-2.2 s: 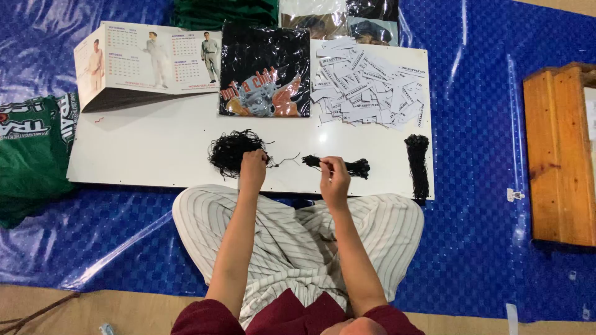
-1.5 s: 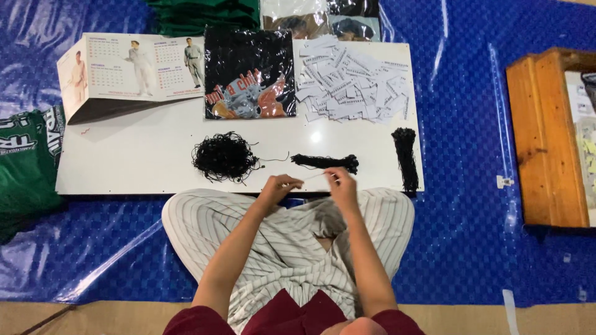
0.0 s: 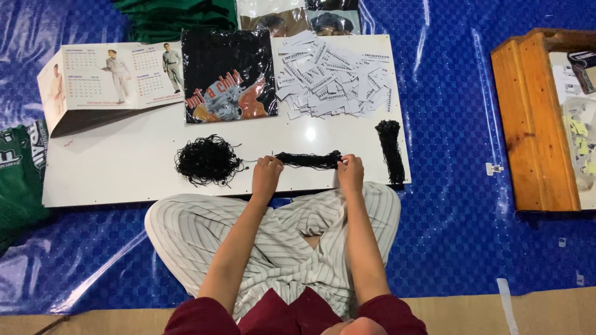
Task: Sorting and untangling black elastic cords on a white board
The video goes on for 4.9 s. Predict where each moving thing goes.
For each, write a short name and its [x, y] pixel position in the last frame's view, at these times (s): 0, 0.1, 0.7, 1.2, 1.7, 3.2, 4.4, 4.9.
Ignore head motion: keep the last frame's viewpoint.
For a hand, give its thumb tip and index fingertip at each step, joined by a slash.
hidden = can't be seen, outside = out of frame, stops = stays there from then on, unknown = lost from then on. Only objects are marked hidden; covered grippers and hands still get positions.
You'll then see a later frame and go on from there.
left hand: [283, 168]/[280, 165] [284, 169]/[282, 164] [293, 162]/[294, 156] [289, 163]/[292, 157] [282, 165]/[289, 153] [259, 164]/[257, 157] [277, 189]/[276, 188] [224, 154]/[222, 153]
right hand: [340, 162]/[343, 159] [341, 162]/[346, 156] [332, 165]/[332, 153] [332, 165]/[332, 153] [332, 166]/[332, 151] [329, 167]/[331, 149] [255, 194]/[248, 184] [242, 182]/[242, 167]

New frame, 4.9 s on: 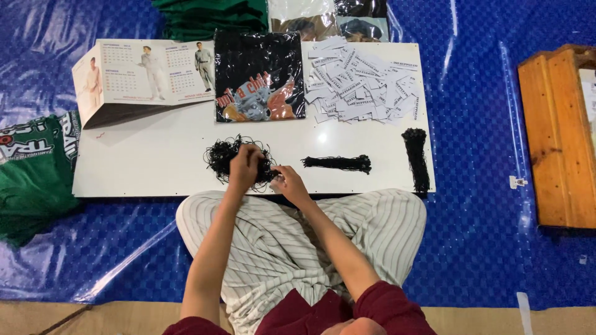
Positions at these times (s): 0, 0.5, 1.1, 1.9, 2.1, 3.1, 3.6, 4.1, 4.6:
black elastic cord: hidden [272, 177] [285, 180] [309, 181] [310, 179] [309, 176] [321, 178] [338, 175] [341, 170]
left hand: [258, 152]/[257, 150] [263, 166]/[262, 163] [269, 177]/[269, 174] [282, 180]/[281, 177] [278, 178]/[275, 173] [260, 160]/[261, 157] [314, 184]/[313, 174] [317, 181]/[313, 179] [311, 172]/[312, 169]
right hand: [271, 180]/[272, 165] [276, 179]/[277, 174] [297, 185]/[299, 183] [340, 183]/[336, 179] [345, 183]/[340, 181] [342, 179]/[343, 178] [331, 185]/[332, 182] [361, 170]/[365, 166] [372, 165]/[372, 161]

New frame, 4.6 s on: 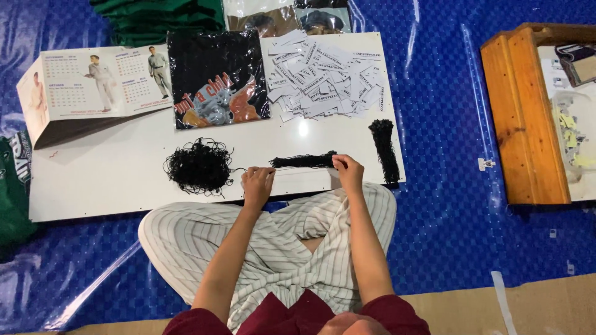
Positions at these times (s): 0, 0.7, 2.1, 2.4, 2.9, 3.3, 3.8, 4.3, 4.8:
black elastic cord: hidden hidden [277, 187] [279, 187] [286, 182] [300, 170] [305, 161] hidden hidden
left hand: [274, 174]/[274, 171] [276, 163]/[276, 162] [278, 190]/[282, 180] [276, 192]/[282, 180] [282, 188]/[283, 178] [272, 175]/[273, 173] [278, 163]/[276, 160] [267, 163]/[267, 159] [249, 178]/[247, 177]
right hand: [334, 161]/[333, 157] [332, 157]/[334, 156] [278, 189]/[279, 184] [278, 188]/[280, 185] [289, 179]/[289, 179] [333, 164]/[333, 163] [336, 158]/[337, 158] [336, 158]/[341, 159] [316, 164]/[320, 167]

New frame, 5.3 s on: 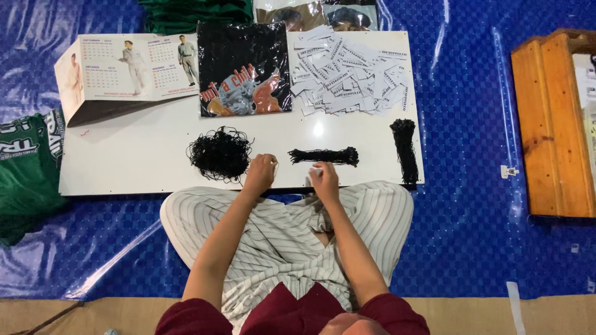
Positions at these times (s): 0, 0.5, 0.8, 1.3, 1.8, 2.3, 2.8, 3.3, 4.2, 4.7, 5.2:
black elastic cord: [277, 169] [287, 171] [302, 169] [318, 161] [324, 152] hidden hidden hidden hidden hidden hidden
black elastic cord: hidden hidden hidden hidden hidden hidden hidden hidden [299, 177] [313, 164] [326, 158]
left hand: [276, 163]/[274, 161] [280, 164]/[280, 160] [283, 167]/[284, 164] [293, 164]/[290, 162] [296, 157]/[295, 155] [297, 157]/[294, 155] [260, 158]/[259, 153] [248, 172]/[246, 169] [297, 177]/[296, 175] [284, 163]/[283, 161] [297, 159]/[298, 158]
right hand: [311, 168]/[315, 166] [294, 181]/[290, 181] [322, 170]/[321, 169] [345, 158]/[344, 155] [353, 152]/[352, 147] [353, 151]/[353, 149] [352, 148]/[356, 147] [353, 150]/[356, 149] [302, 175]/[302, 170] [344, 163]/[346, 160] [358, 155]/[358, 153]

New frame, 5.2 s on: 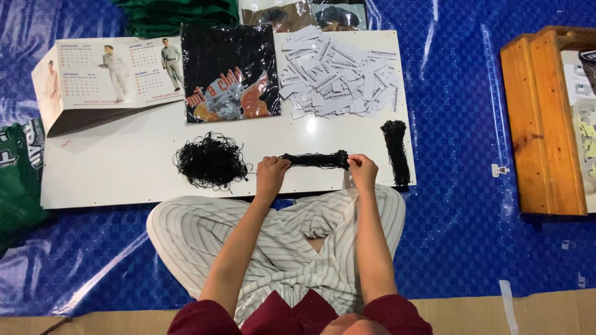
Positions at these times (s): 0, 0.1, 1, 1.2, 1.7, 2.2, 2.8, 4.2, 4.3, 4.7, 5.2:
black elastic cord: hidden hidden hidden [252, 174] [288, 188] [294, 181] [315, 161] hidden hidden hidden hidden
left hand: [288, 165]/[288, 164] [287, 163]/[287, 162] [243, 184]/[246, 180] [243, 178]/[244, 177] [284, 192]/[282, 189] [282, 185]/[281, 183] [288, 165]/[285, 164] [223, 187]/[216, 183] [223, 186]/[217, 183] [234, 170]/[231, 169] [284, 187]/[283, 184]
right hand: [349, 160]/[349, 157] [348, 159]/[348, 157] [347, 156]/[349, 154] [346, 159]/[349, 157] [292, 186]/[292, 180] [305, 179]/[306, 174] [345, 158]/[347, 155] [342, 160]/[344, 157] [343, 160]/[344, 157] [343, 161]/[344, 159] [285, 186]/[283, 181]

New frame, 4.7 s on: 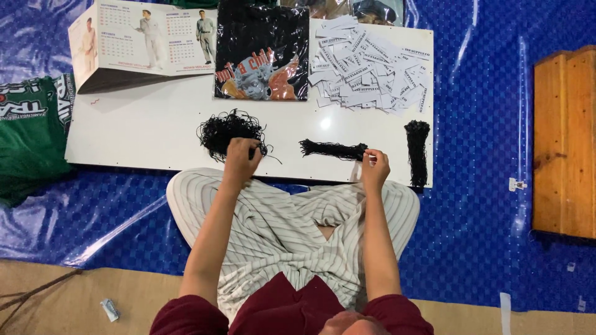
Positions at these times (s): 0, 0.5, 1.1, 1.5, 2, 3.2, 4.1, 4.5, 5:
black elastic cord: hidden [303, 170] [312, 164] [332, 151] [339, 151] hidden hidden hidden hidden
left hand: [258, 149]/[255, 148] [305, 173]/[304, 169] [301, 167]/[302, 165] [299, 152]/[301, 150] [308, 148]/[310, 146] [255, 122]/[254, 118] [294, 167]/[295, 161] [287, 160]/[287, 158] [261, 156]/[261, 153]
right hand: [365, 155]/[367, 153] [305, 172]/[304, 167] [323, 165]/[323, 161] [365, 154]/[364, 148] [371, 153]/[374, 149] [374, 152]/[378, 148] [291, 160]/[292, 156] [304, 161]/[305, 160] [317, 169]/[319, 168]

